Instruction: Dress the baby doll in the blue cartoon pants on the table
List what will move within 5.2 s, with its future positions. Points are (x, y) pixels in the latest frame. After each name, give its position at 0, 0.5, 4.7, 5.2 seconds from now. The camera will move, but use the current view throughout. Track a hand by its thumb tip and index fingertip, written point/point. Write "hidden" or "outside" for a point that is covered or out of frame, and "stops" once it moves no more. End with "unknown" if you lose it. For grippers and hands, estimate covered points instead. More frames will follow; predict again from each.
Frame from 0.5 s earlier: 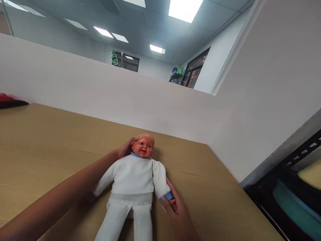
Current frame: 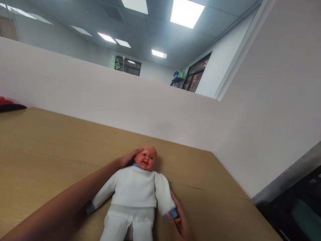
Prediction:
baby doll in white outfit: (134, 194) (137, 187) (107, 169) (107, 169)
blue cartoon pants: hidden hidden (170, 201) (143, 203)
left hand: (144, 148)/(150, 159) (146, 147)/(151, 156) (147, 221)/(176, 193) (142, 168)/(147, 167)
right hand: (170, 213)/(170, 196) (162, 202)/(166, 185) unknown

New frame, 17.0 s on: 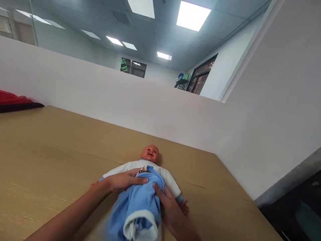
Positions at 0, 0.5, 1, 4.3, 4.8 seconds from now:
blue cartoon pants: (138, 204) (136, 206) (136, 206) (153, 231) (157, 216)
left hand: (148, 181)/(152, 179) (147, 186)/(148, 183) (151, 176)/(150, 178) outside/(153, 209) (147, 213)/(159, 196)
right hand: (154, 184)/(146, 180) (143, 205)/(139, 191) (154, 184)/(148, 183) (163, 225)/(166, 202) unknown

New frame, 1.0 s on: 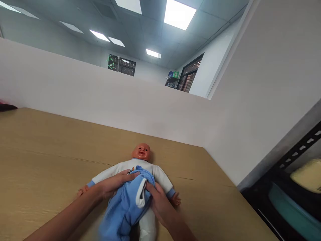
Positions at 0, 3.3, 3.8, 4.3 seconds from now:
blue cartoon pants: (128, 206) (145, 227) (149, 212) (149, 213)
left hand: (142, 174)/(142, 176) outside/(145, 206) (139, 211)/(151, 193) (145, 197)/(147, 188)
right hand: (145, 182)/(140, 181) (155, 220)/(159, 198) unknown

